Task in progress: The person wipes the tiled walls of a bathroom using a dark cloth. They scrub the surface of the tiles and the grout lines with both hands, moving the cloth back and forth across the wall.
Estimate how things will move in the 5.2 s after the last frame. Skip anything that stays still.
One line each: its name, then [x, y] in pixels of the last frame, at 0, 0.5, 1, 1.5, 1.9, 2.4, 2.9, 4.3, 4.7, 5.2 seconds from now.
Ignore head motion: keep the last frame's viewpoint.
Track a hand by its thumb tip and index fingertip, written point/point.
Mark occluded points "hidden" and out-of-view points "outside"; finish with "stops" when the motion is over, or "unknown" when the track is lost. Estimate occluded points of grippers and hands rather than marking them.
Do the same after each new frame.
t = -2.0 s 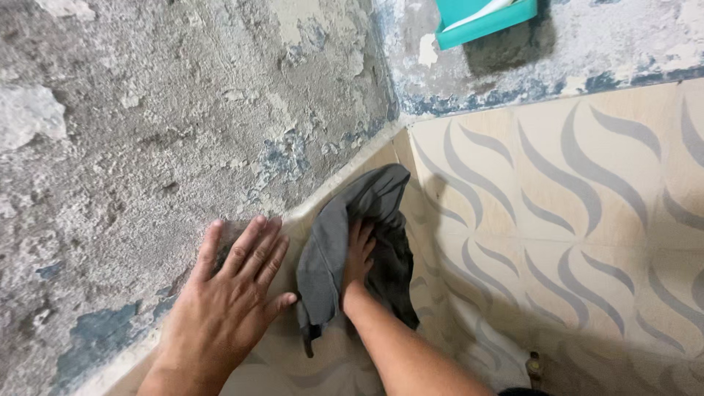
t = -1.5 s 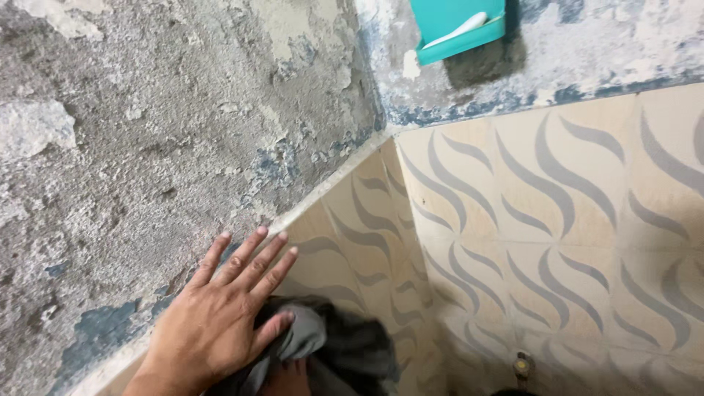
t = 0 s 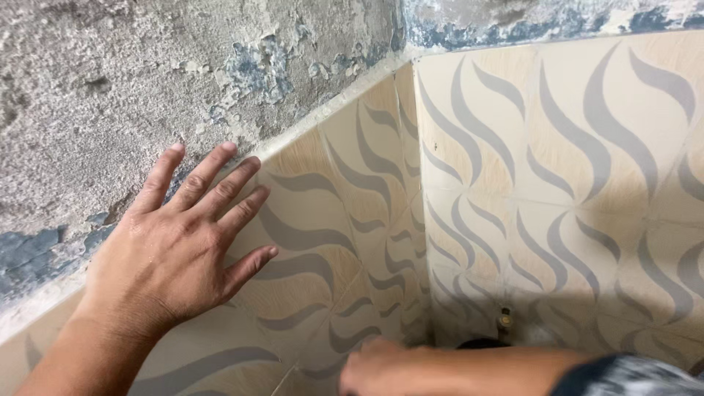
dark gray cloth: hidden [328, 195] [267, 302] [354, 189] [335, 185] [344, 193] [411, 149] outside [546, 287] [595, 192]
left hand: [274, 252]/[259, 180] [277, 240]/[266, 155] [280, 251]/[265, 162] [272, 236]/[262, 165] [297, 240]/[290, 155] [348, 198]/[340, 129] [350, 189]/[342, 124] [367, 395]/[358, 341] [443, 290]/[440, 240] [584, 125]/[576, 112]
right hand: [357, 387]/[332, 379] [317, 209]/[340, 168] [262, 315]/[248, 267] [338, 198]/[362, 140] [334, 195]/[347, 165] [354, 193]/[337, 195] [400, 160]/[406, 138] [471, 287]/[452, 262] [672, 162]/[645, 173] [597, 255]/[610, 168]

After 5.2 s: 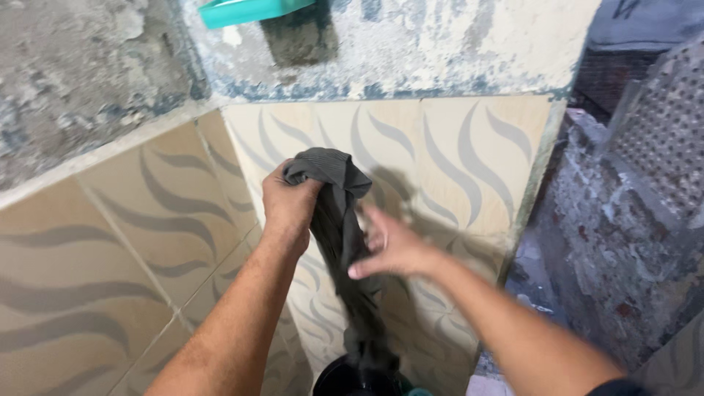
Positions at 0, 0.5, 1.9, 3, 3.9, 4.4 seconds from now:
dark gray cloth: [339, 225] [348, 229] [277, 166] [299, 178] [357, 175] [405, 186]
left hand: [322, 175]/[319, 165] [268, 167]/[270, 158] [286, 189]/[266, 155] [293, 155]/[273, 128] [351, 144]/[331, 116] [416, 170]/[419, 138]
right hand: [349, 275]/[363, 204] [445, 162]/[453, 154] [280, 163]/[278, 134] [287, 165]/[296, 127] [353, 150]/[350, 122] [408, 172]/[415, 141]

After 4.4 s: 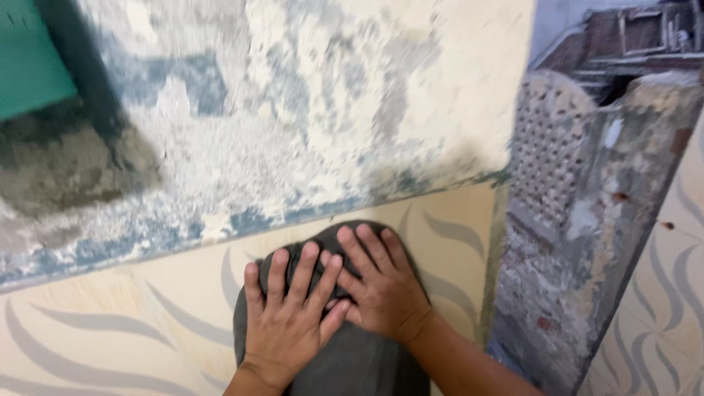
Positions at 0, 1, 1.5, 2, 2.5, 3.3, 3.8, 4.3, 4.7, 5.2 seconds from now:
dark gray cloth: [336, 335] [296, 342] outside outside outside outside outside [167, 374] [134, 381] [312, 334]
left hand: [344, 303]/[336, 257] [295, 292]/[287, 248] [96, 347]/[62, 308] [92, 347]/[61, 311] [85, 351]/[52, 314] [107, 339]/[78, 305] [143, 343]/[102, 308] [131, 329]/[68, 307] [105, 342]/[16, 336] [303, 290]/[255, 259]
right hand: [331, 304]/[329, 256] [295, 288]/[288, 237] [97, 350]/[55, 294] [86, 360]/[46, 301] [83, 358]/[47, 309] [99, 351]/[62, 310] [134, 347]/[103, 308] [128, 320]/[91, 261] [81, 348]/[3, 317] [288, 286]/[262, 246]

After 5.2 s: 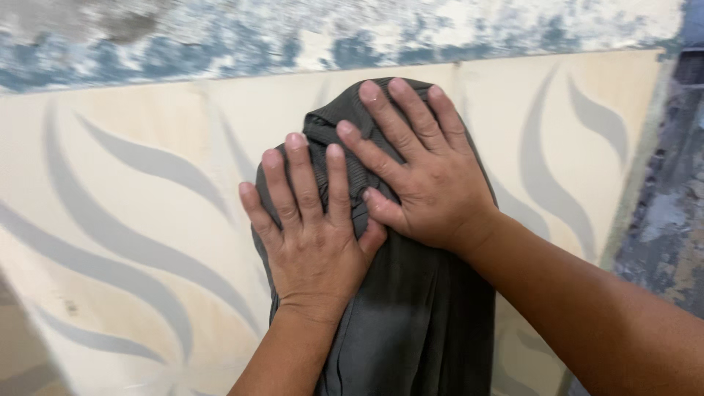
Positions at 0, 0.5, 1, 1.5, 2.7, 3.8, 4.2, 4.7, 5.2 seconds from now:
dark gray cloth: [391, 253] [501, 262] [404, 262] [181, 300] hidden hidden hidden hidden hidden
left hand: [377, 207]/[332, 145] [490, 221]/[486, 156] [394, 230]/[394, 169] [169, 279]/[123, 236] unknown
right hand: [364, 191]/[343, 127] [495, 202]/[502, 140] [402, 211]/[422, 148] [159, 278]/[129, 218] unknown

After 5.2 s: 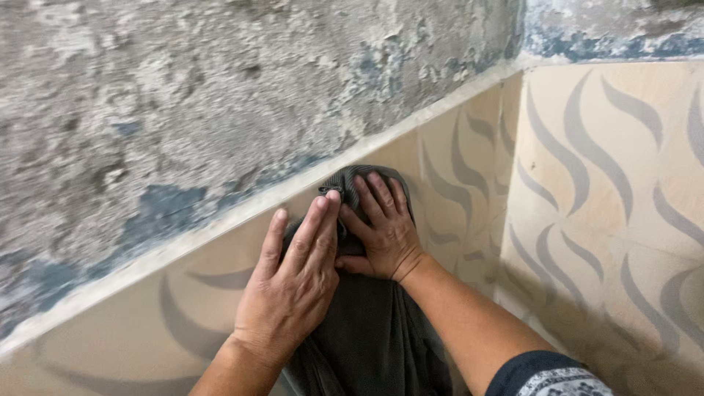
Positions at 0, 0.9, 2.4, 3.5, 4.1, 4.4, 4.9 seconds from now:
dark gray cloth: [354, 297] [411, 250] outside outside outside hidden hidden
left hand: [329, 264]/[328, 207] [397, 224]/[411, 179] outside outside outside unknown
right hand: [333, 263]/[335, 202] [399, 207]/[430, 173] outside outside outside outside unknown

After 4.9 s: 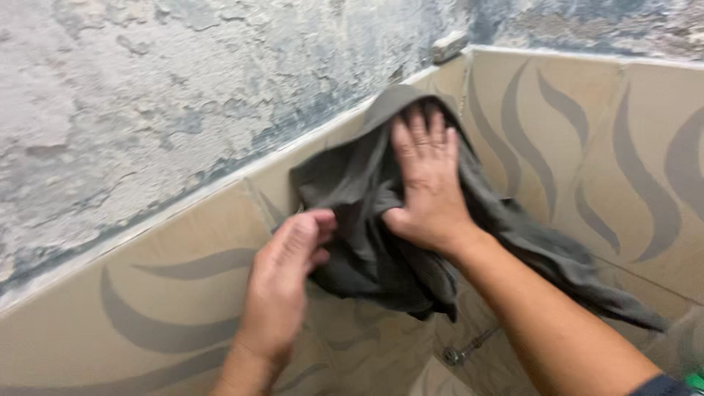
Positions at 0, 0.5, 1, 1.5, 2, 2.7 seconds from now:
dark gray cloth: [385, 215] [345, 277] [265, 333] [303, 299] [235, 380] [213, 393]
left hand: [305, 222]/[332, 217] [307, 281]/[301, 231] [309, 331]/[205, 308] [336, 286]/[282, 235] [256, 358]/[228, 304] [236, 385]/[191, 327]
right hand: [388, 196]/[404, 117] [325, 252]/[325, 165] [279, 351]/[210, 277] [310, 300]/[284, 219] [255, 323]/[265, 281] [205, 354]/[253, 262]

